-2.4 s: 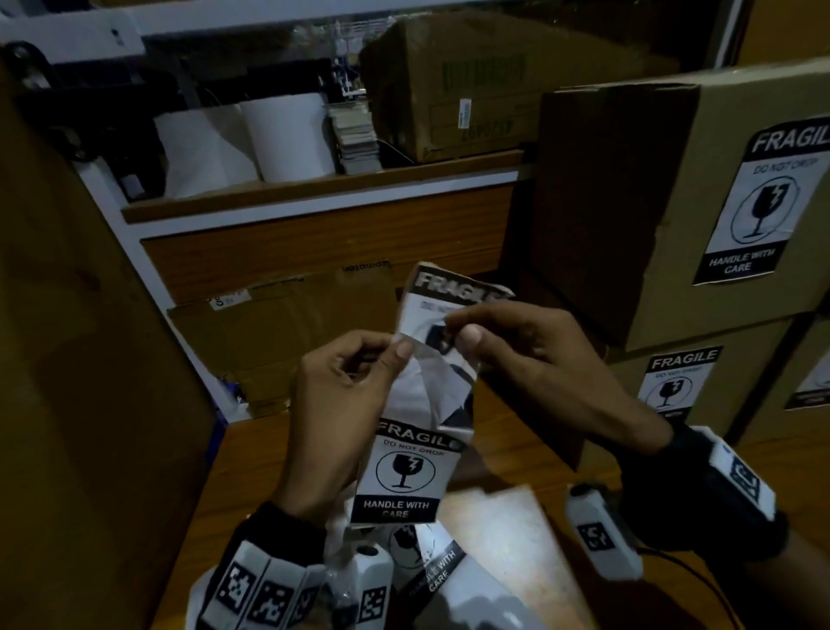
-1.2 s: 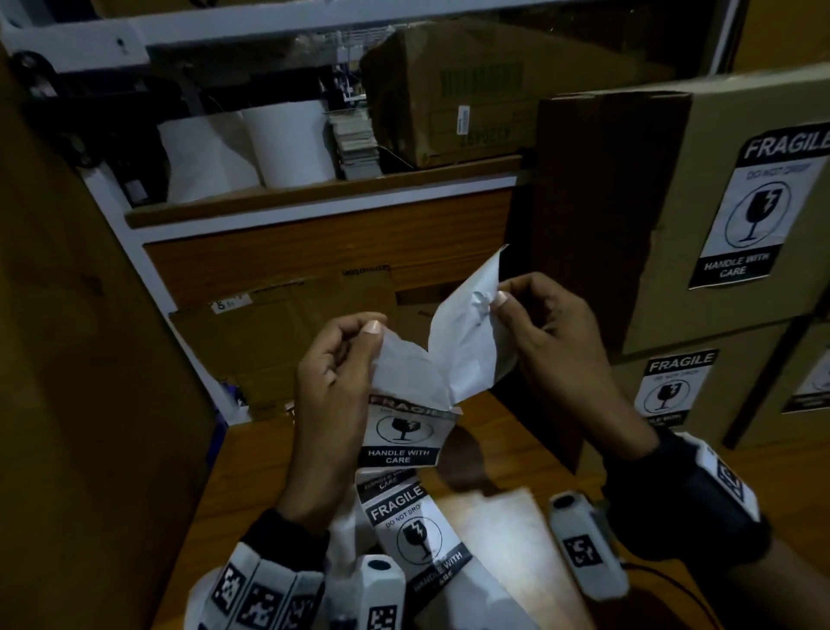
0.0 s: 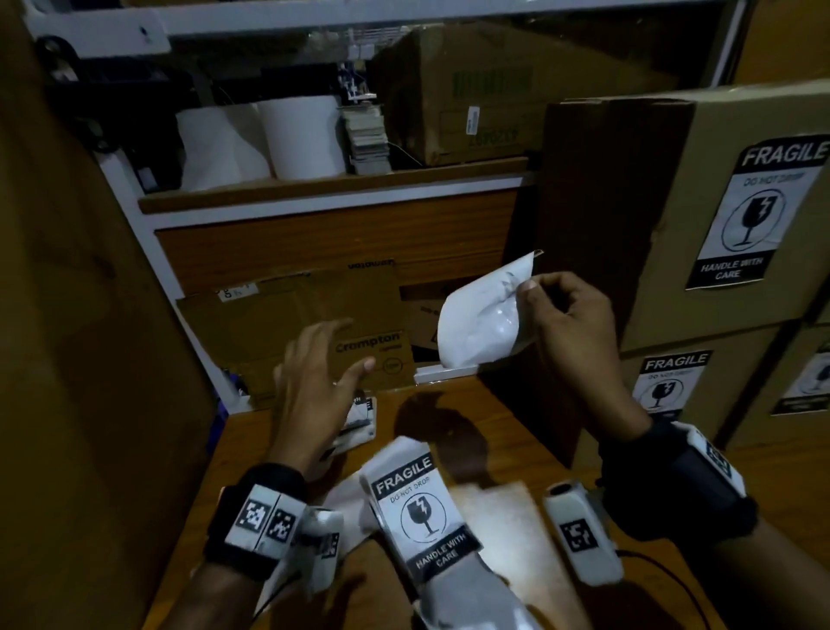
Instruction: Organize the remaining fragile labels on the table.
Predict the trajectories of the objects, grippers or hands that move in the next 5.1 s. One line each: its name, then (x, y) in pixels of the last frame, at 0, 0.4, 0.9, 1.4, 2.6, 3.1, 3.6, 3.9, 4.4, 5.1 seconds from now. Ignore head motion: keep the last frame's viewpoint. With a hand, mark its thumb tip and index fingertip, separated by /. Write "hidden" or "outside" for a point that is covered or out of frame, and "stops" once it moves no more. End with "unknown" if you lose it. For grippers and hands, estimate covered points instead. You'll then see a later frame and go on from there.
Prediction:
single fragile label: (485, 316) (481, 336) (439, 321) (416, 320) (415, 285) (396, 297) (403, 297) (413, 308) (309, 290) (412, 324)
left hand: (383, 364)/(359, 320) (434, 347)/(432, 334) (370, 312)/(374, 309) (406, 323)/(343, 291) (426, 327)/(428, 316) (424, 331)/(423, 310) (430, 333)/(427, 305) (426, 334)/(429, 324) (331, 322)/(327, 304) (408, 338)/(412, 315)
right hand: (530, 280)/(517, 286) (507, 293)/(513, 284) (495, 293)/(500, 284) (490, 337)/(482, 316) (453, 351)/(457, 327) (467, 325)/(465, 330) (463, 318)/(464, 331) (472, 314)/(471, 332) (532, 261)/(531, 240) (438, 301)/(435, 302)

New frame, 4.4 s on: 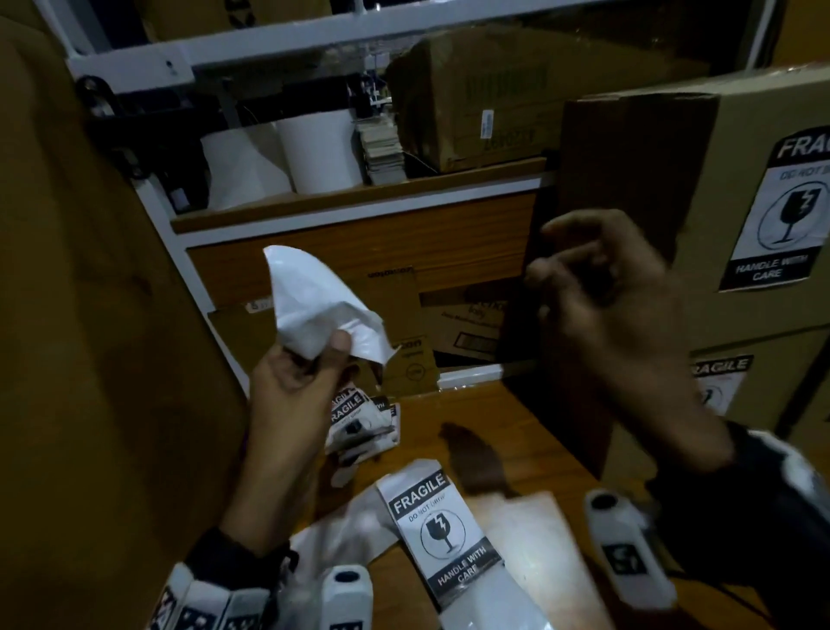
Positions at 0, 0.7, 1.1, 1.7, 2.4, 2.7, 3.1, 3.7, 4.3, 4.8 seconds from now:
single fragile label: (322, 305) (422, 337) (404, 332) (438, 336) (403, 331) (425, 335) (332, 340) (446, 319) outside outside
left hand: (344, 336)/(340, 318) (418, 351)/(422, 328) (426, 338)/(423, 327) (451, 361)/(441, 337) (410, 351)/(407, 325) (435, 368)/(427, 341) (328, 362)/(322, 346) (443, 350)/(424, 345) outside/(745, 324) outside
right hand: (544, 270)/(541, 250) (448, 314)/(445, 315) (450, 336)/(449, 328) (502, 300)/(497, 316) (448, 311)/(442, 284) (457, 291)/(447, 290) (507, 266)/(498, 241) (526, 319)/(509, 356) outside outside

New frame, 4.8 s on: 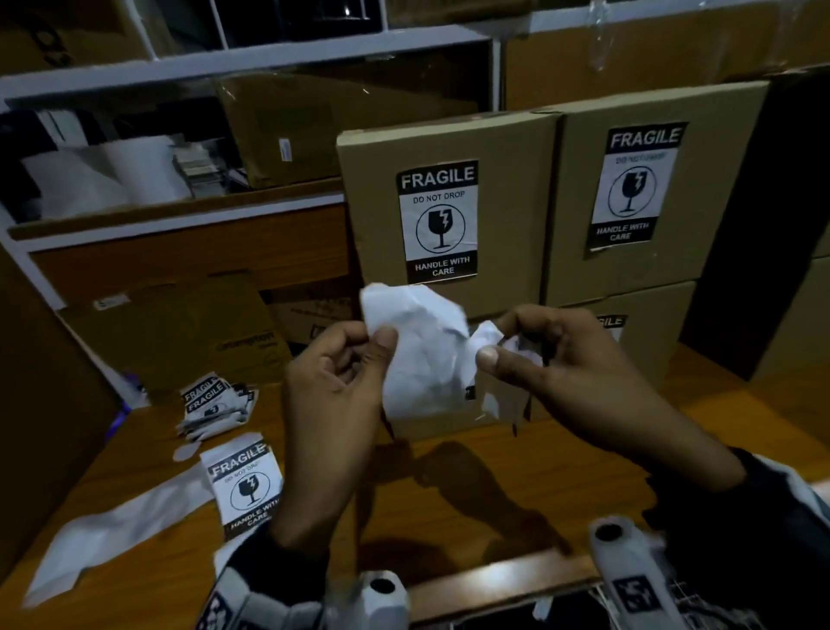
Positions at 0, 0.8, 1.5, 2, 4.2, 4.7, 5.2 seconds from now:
single fragile label: (423, 351) (356, 313) (401, 335) (376, 327) hidden hidden hidden
left hand: (387, 329)/(394, 334) (321, 300)/(322, 277) (373, 312)/(376, 292) (364, 333)/(343, 279) unknown
right hand: (483, 347)/(489, 355) (526, 317)/(526, 298) (473, 325)/(450, 314) (448, 317)/(423, 309) unknown

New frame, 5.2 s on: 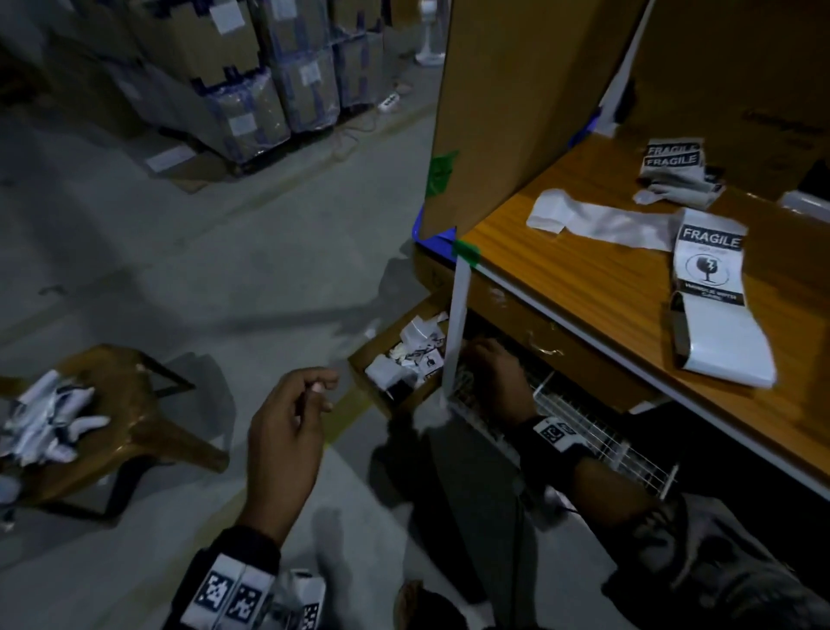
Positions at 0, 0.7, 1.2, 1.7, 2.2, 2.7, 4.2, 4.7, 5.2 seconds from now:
long strip of fragile labels: (708, 275) (708, 275) (708, 275) (708, 275) (708, 275) (709, 283) outside outside outside
left hand: (323, 384)/(341, 376) (453, 284)/(392, 232) (285, 322)/(241, 300) (496, 288)/(505, 280) (673, 287)/(671, 289) (717, 305)/(718, 272) outside outside outside
right hand: (469, 364)/(463, 348) (532, 201)/(500, 188) (428, 383)/(422, 348) (587, 334)/(575, 323) (725, 364)/(742, 288) (727, 356)/(763, 294) outside outside outside

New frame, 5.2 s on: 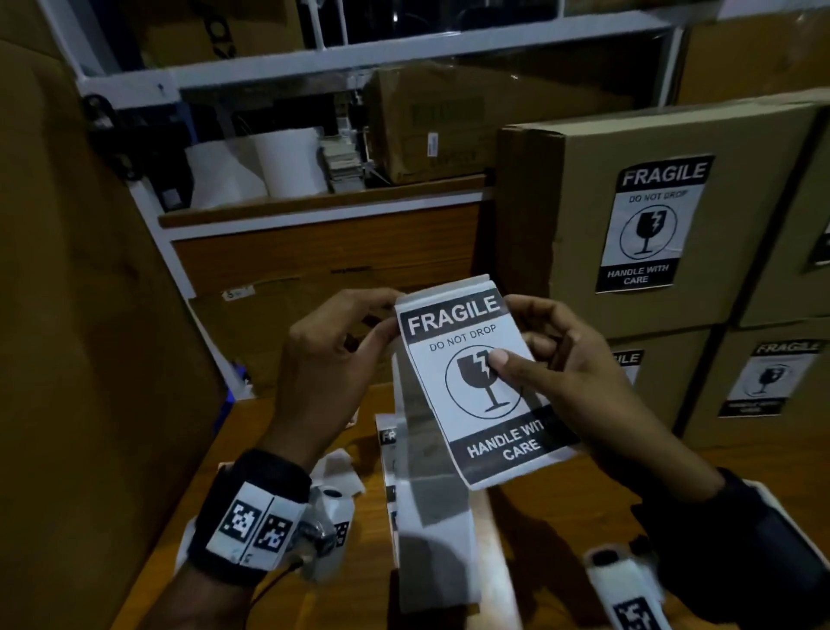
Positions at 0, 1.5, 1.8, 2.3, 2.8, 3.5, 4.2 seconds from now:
long strip of fragile labels: (467, 409) (475, 426) (469, 428) (457, 408) (448, 416) (424, 411) (430, 419)
left hand: (400, 326)/(397, 300) (434, 311)/(432, 295) (431, 315)/(433, 301) (396, 306)/(397, 293) (423, 321)/(424, 306) (391, 319)/(391, 304) (421, 352)/(412, 337)
right hand: (498, 354)/(509, 299) (473, 325)/(463, 298) (461, 331)/(464, 297) (486, 310)/(489, 287) (460, 326)/(460, 300) (467, 336)/(477, 295) (470, 324)/(477, 363)

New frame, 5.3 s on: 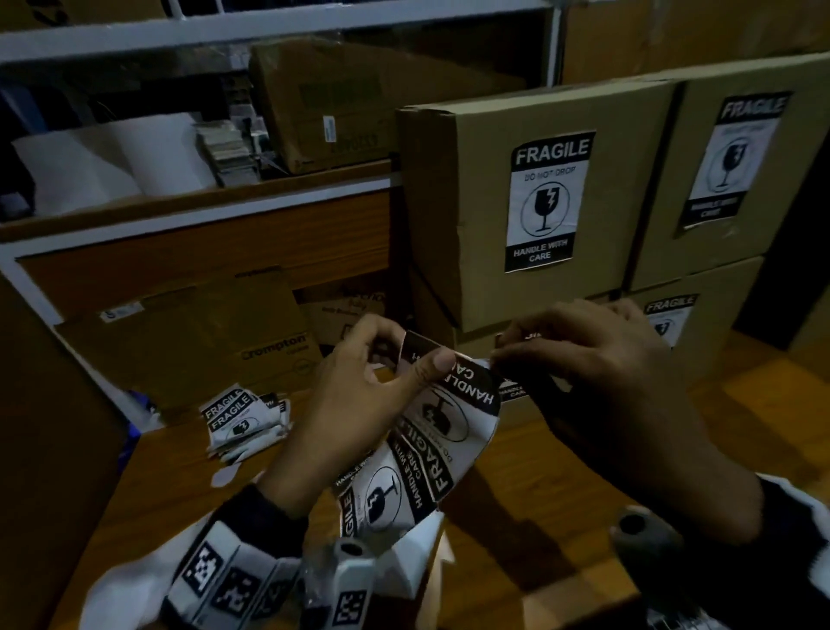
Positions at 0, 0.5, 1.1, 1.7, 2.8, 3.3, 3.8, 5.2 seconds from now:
long strip of fragile labels: (421, 448) (430, 445) (415, 388) (420, 374) (426, 377) (416, 358) (415, 393) (416, 350)
left hand: (441, 351)/(413, 345) (443, 356)/(428, 366) (405, 350)/(400, 320) (440, 376)/(407, 315) (456, 397)/(433, 346) (433, 377)/(427, 334) (451, 366)/(442, 334) (395, 364)/(402, 336)
right hand: (513, 380)/(503, 363) (512, 380)/(511, 363) (492, 398)/(499, 370) (453, 353)/(459, 348) (469, 342)/(478, 360) (544, 275)/(480, 322) (445, 339)/(448, 328) (490, 301)/(490, 295)

